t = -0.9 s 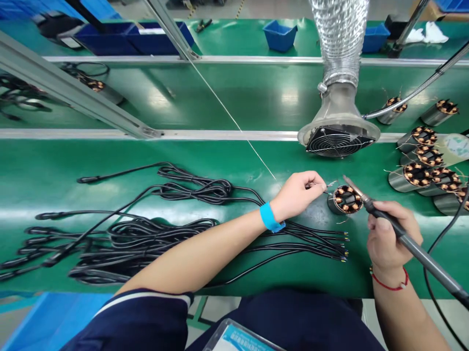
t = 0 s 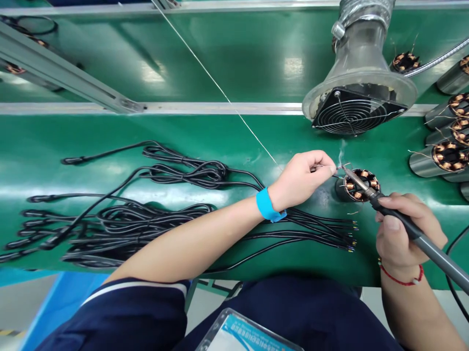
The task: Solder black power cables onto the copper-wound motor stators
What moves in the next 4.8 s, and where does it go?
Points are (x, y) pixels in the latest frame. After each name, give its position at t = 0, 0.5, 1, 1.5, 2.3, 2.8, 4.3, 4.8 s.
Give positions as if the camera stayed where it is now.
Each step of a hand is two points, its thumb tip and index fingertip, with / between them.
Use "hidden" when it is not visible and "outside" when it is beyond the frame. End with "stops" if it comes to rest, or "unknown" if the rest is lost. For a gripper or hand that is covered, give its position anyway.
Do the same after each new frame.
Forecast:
soldering iron: (410, 230) (407, 230) (410, 230) (403, 233) (408, 232) (423, 221) (411, 232) (410, 229)
right hand: (389, 215)/(380, 201) (380, 215)/(377, 202) (383, 218)/(388, 199) (372, 217)/(372, 206) (382, 218)/(381, 204) (387, 205)/(436, 170) (392, 223)/(376, 201) (399, 226)/(385, 200)

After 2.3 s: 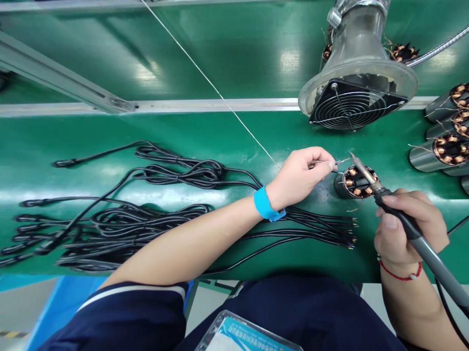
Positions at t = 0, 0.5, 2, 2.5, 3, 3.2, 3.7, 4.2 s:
soldering iron: (410, 229) (426, 218) (414, 229) (413, 227) (415, 224) (410, 227) stops
right hand: (382, 215)/(381, 201) (388, 201)/(440, 164) (393, 220)/(376, 198) (401, 224)/(386, 196) (402, 221)/(385, 196) (398, 221)/(387, 197) (394, 219)/(382, 196) (397, 222)/(385, 198)

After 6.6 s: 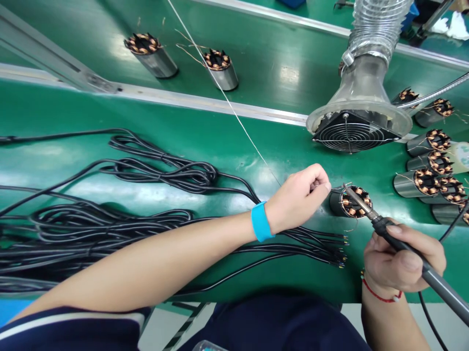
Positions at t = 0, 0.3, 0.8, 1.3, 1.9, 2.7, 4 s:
soldering iron: (405, 252) (411, 251) (411, 250) (407, 247) (409, 247) (400, 243) (370, 222)
left hand: (326, 185)/(324, 193) (334, 183)/(330, 190) (334, 181)/(330, 190) (333, 181)/(330, 190) (336, 191)/(332, 198) (331, 187)/(328, 195) (334, 183)/(331, 191)
right hand: (405, 256)/(383, 233) (412, 253)/(393, 227) (414, 252)/(391, 227) (406, 248)/(382, 224) (410, 251)/(392, 224) (399, 245)/(385, 220) (341, 207)/(369, 182)

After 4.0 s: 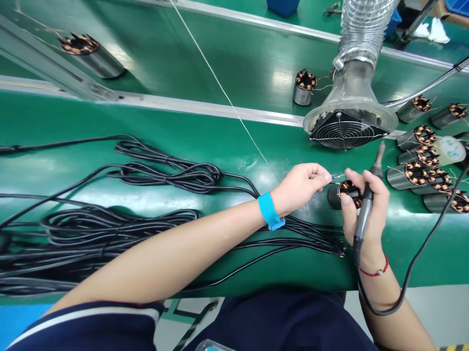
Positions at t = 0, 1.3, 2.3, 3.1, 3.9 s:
soldering iron: (365, 210) (375, 210) (394, 258) (387, 257) (400, 229)
black power cable: (176, 174) (172, 175) (185, 175) (192, 177) (186, 176)
left hand: (331, 177)/(328, 185) (334, 188)/(335, 193) (327, 187)/(327, 192) stops
right hand: (339, 199)/(362, 174) (346, 193)/(366, 176) (379, 245)/(387, 224) (376, 247)/(376, 230) (376, 210)/(390, 183)

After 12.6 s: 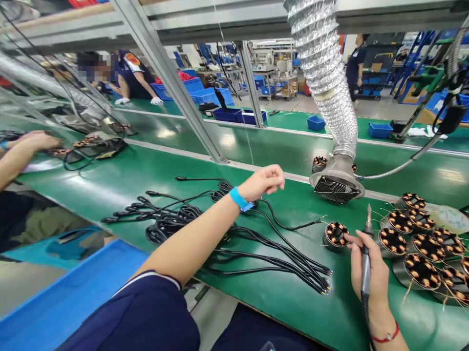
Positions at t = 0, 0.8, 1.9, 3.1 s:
soldering iron: (366, 263) (347, 251) (353, 250) (345, 251)
copper-wound motor stator: (336, 237) (332, 237) (330, 235) (329, 230)
solder wire: (246, 132) (254, 145) hidden (260, 171)
left hand: (287, 187)/(281, 189) (274, 173)/(279, 176) unknown
right hand: (352, 247)/(354, 233) (331, 238)/(345, 227) (339, 240)/(349, 228) (327, 242)/(341, 229)

